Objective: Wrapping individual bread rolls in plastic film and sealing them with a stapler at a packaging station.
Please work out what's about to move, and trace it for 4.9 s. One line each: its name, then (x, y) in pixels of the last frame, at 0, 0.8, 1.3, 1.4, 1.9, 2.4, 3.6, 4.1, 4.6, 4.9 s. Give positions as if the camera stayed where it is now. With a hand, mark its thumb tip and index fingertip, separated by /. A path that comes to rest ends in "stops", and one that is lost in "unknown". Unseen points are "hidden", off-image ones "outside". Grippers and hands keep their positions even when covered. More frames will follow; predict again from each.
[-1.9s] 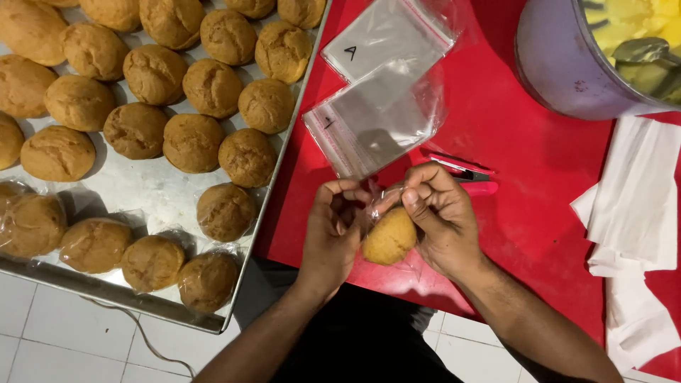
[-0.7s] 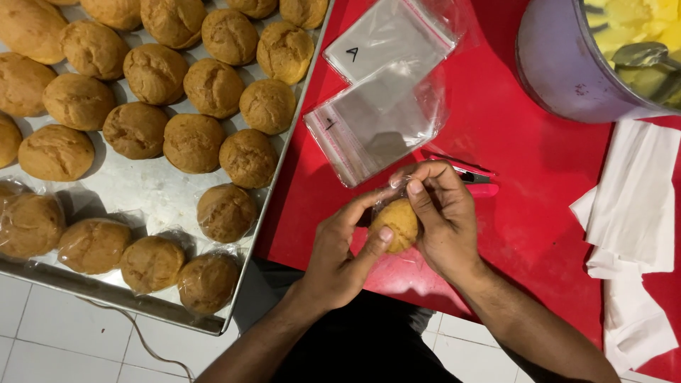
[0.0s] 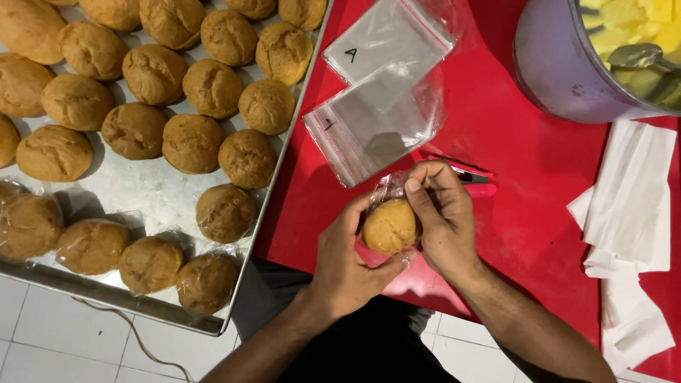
bread roll in clear plastic wrapper: (389, 226) (380, 230) (374, 246) (373, 249) (374, 251) (374, 253) (361, 282) (378, 253) (376, 232) (373, 232)
left hand: (411, 257)/(380, 195) (396, 256)/(376, 202) (381, 279)/(381, 219) (382, 279)/(382, 223) (385, 278)/(385, 224) (386, 280)/(367, 195) (299, 279)/(378, 267) (348, 269)/(427, 271) (366, 242)/(351, 199) (355, 225)/(353, 212)
right hand: (413, 180)/(411, 183) (400, 190)/(402, 175) (399, 199)/(393, 199) (394, 205)/(389, 207) (378, 217)/(389, 212) (378, 228)/(399, 216) (400, 291)/(358, 246) (383, 242)/(374, 222) (368, 232)/(363, 209) (364, 229)/(363, 210)

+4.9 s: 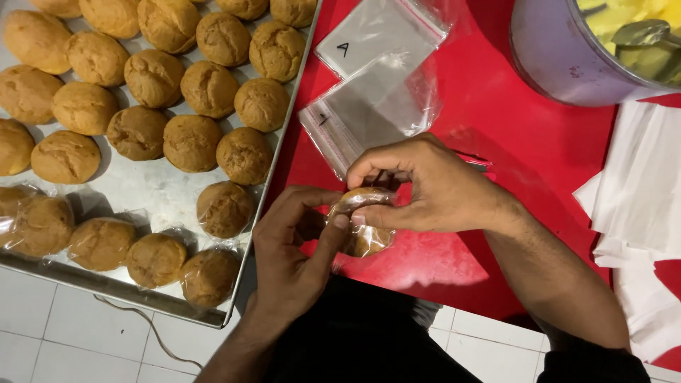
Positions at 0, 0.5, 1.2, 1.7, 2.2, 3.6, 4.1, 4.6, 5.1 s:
bread roll in clear plastic wrapper: (362, 221) (358, 216) (350, 214) (346, 214) (334, 203) (328, 206) (325, 210) stops
left hand: (343, 215)/(342, 202) (325, 212)/(334, 198) (332, 220)/(316, 219) (336, 221)/(320, 222) (319, 205)/(317, 205) (304, 192)/(311, 196) (303, 191)/(309, 197) (313, 191)/(311, 197) (304, 191)/(304, 196)
right hand: (353, 219)/(351, 200) (358, 215)/(344, 193) (353, 207)/(330, 180) (354, 208)/(328, 190) (339, 205)/(335, 197) (332, 201)/(319, 199) (330, 217)/(313, 208) (331, 222)/(316, 209) (330, 216)/(323, 192)

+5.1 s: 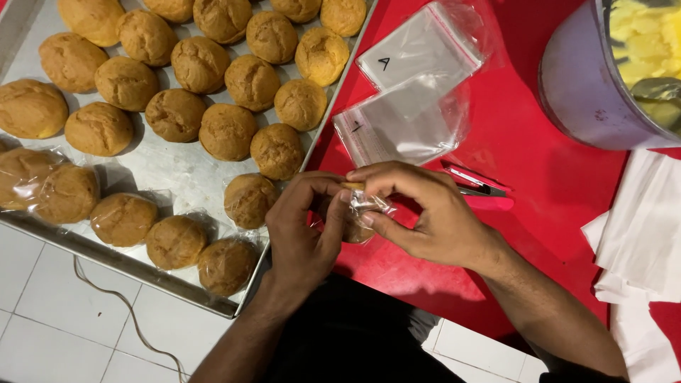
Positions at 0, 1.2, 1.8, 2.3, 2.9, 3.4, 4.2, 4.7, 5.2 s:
bread roll in clear plastic wrapper: (358, 212) (390, 225) (389, 225) (386, 224) (380, 226) (380, 228) (355, 220) (359, 234) (360, 240)
small pink stapler: (478, 188) (478, 188) (478, 188) (478, 188) (478, 188) (478, 188) (478, 188) (472, 202) (439, 250)
left hand: (345, 191)/(342, 195) (369, 227)/(358, 216) (382, 241)/(361, 215) (377, 241)/(367, 198) (383, 224)/(384, 182) (382, 221)/(392, 211) (367, 227)/(364, 194) (368, 229)/(381, 219) (370, 252)/(372, 222)
right hand: (364, 218)/(362, 194) (401, 222)/(383, 189) (404, 223)/(386, 194) (403, 220)/(387, 189) (396, 220)/(385, 191) (399, 200)/(387, 193) (462, 231)/(454, 165) (459, 223)/(454, 180) (409, 284)/(405, 213)

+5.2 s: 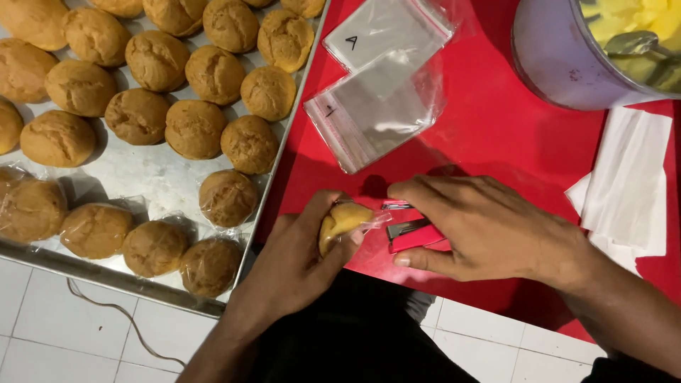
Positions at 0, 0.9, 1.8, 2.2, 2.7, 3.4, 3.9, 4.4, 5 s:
bread roll in clear plastic wrapper: (344, 227) (347, 236) (362, 259) (359, 253) (363, 247) (360, 245) (362, 246) (357, 243) (378, 252)
small pink stapler: (417, 228) (413, 231) (433, 269) (430, 267) (433, 264) (429, 260) (429, 263) (462, 184) (483, 161)
left hand: (354, 238)/(354, 207) (357, 249)/(353, 206) (348, 244)/(370, 240) (342, 242)/(370, 236) (357, 237)/(375, 230) (353, 236)/(372, 228) (351, 239)/(373, 229) (343, 236)/(369, 226) (380, 246)/(394, 234)
right hand: (397, 266)/(388, 194) (393, 269)/(382, 204) (415, 258)/(398, 288) (407, 252)/(403, 283) (406, 243)/(401, 280) (402, 244)/(399, 271) (396, 251)/(399, 270) (443, 203)/(437, 175) (442, 247)/(413, 193)

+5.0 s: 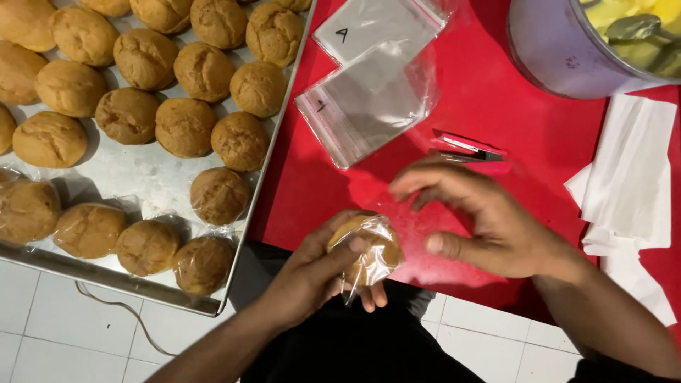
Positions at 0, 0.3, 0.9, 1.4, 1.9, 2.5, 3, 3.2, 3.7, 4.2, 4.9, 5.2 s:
bread roll in clear plastic wrapper: (364, 249) (371, 246) (360, 225) (364, 216) (366, 214) (364, 208) (351, 183) (356, 187) (365, 201) (368, 199) (354, 198) (353, 202)
left hand: (365, 243)/(381, 231) (345, 224)/(397, 225) (325, 204)/(387, 215) (331, 201)/(384, 197) (349, 212)/(377, 196) (343, 208)/(362, 180) (368, 211)/(315, 163) (376, 230)/(299, 146) (331, 222)/(322, 200) (327, 215)/(325, 216) (346, 207)/(341, 183) (350, 203)/(344, 197)
right hand: (425, 244)/(396, 189) (383, 244)/(366, 199) (388, 207)/(375, 175) (377, 216)/(364, 175) (374, 211)/(364, 176) (358, 229)/(364, 222) (393, 212)/(370, 169) (381, 197)/(357, 166) (399, 173)/(387, 176) (391, 170)/(390, 179) (382, 174)/(376, 181) (380, 177)/(383, 195)

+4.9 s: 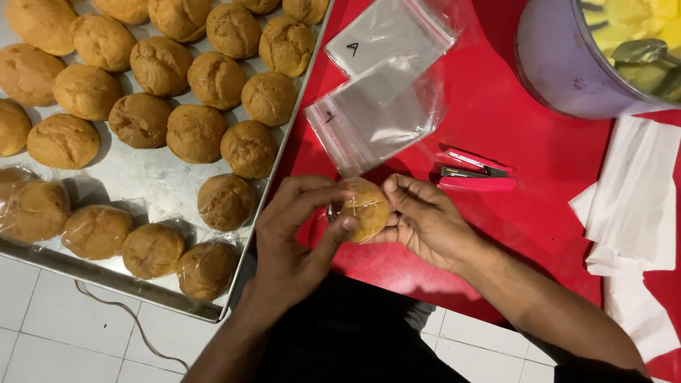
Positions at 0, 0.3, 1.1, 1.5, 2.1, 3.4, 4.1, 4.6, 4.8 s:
bread roll in clear plastic wrapper: (360, 210) (359, 214) (354, 219) (361, 220) (277, 227) (131, 190) (148, 188) stops
left hand: (353, 219)/(349, 195) (356, 215)/(351, 208) (287, 203)/(281, 173) (321, 221)/(339, 206) (242, 257)/(245, 232) (27, 277)/outside (148, 232)/(87, 179) (132, 214)/(101, 173) outside
right hand: (388, 186)/(381, 193) (385, 189)/(388, 206) (384, 194)/(380, 214) (395, 187)/(385, 197) (293, 232)/(272, 184) (126, 217)/(102, 176) (208, 221)/(170, 191) (234, 233)/(176, 191) (219, 219)/(166, 178)

